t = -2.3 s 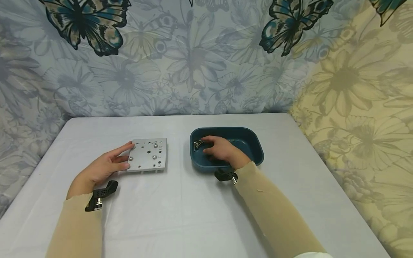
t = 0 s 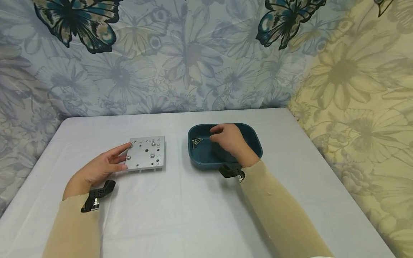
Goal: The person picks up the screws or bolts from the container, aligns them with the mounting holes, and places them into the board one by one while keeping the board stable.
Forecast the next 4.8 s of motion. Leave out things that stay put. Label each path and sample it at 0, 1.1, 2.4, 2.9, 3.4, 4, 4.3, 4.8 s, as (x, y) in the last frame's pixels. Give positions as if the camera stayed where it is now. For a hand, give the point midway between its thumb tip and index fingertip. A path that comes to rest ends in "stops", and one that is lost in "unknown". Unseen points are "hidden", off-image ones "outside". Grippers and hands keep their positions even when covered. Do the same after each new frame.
black screw: (211, 135) (170, 139) (137, 162) stops
right hand: (215, 135) (175, 140) (139, 158) (139, 160) (142, 160) (142, 156) (179, 121) (210, 124)

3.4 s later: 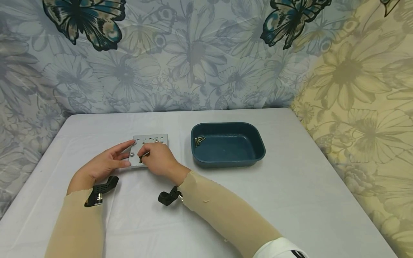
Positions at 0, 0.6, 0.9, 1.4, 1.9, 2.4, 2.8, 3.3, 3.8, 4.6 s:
silver screw: hidden hidden hidden hidden hidden hidden hidden hidden (198, 146) (206, 134)
right hand: (145, 158) (146, 154) (184, 119) (214, 122) (201, 143) (202, 145) (202, 149) (203, 151) (202, 150) (210, 134)

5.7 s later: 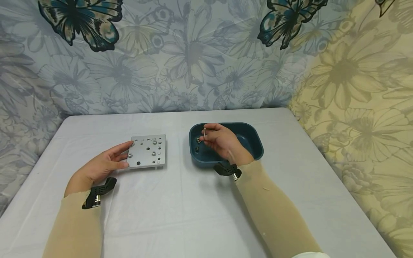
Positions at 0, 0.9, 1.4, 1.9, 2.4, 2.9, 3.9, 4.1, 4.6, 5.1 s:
silver screw: (205, 132) (181, 138) (157, 153) (155, 157) (154, 159) stops
right hand: (209, 131) (187, 134) (162, 148) (159, 153) (159, 155) (159, 158) (204, 118) (208, 129) (205, 141) (204, 145)

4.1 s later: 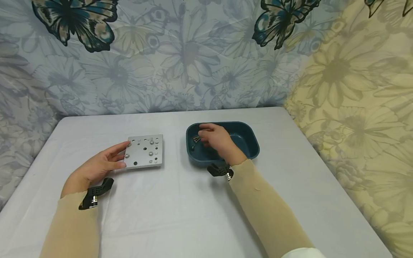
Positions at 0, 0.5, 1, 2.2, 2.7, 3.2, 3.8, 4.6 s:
silver screw: hidden hidden hidden hidden hidden (202, 139) (203, 134) (186, 135)
right hand: (204, 128) (202, 140) (201, 144) (203, 146) (205, 144) (206, 144) (209, 133) (191, 128)

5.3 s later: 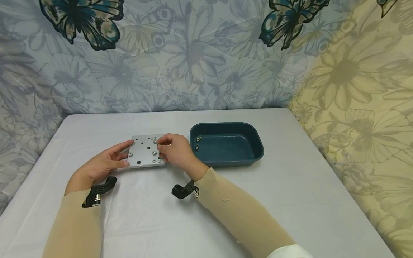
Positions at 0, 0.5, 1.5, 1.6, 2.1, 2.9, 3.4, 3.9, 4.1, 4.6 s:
silver screw: (158, 148) (159, 154) (159, 158) stops
right hand: (162, 146) (162, 150) (163, 151) (164, 145) (202, 126) (203, 143) (205, 142) stops

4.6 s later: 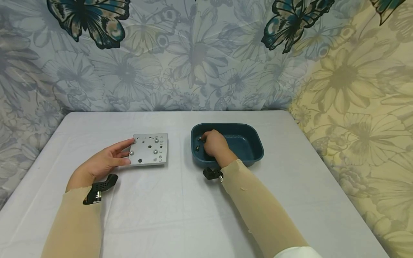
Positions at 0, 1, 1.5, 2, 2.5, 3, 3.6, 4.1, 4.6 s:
silver screw: (203, 139) (205, 135) (202, 133) (187, 133) (169, 136) (162, 142) stops
right hand: (209, 142) (211, 135) (208, 129) (192, 128) (174, 133) (167, 139) (166, 140) stops

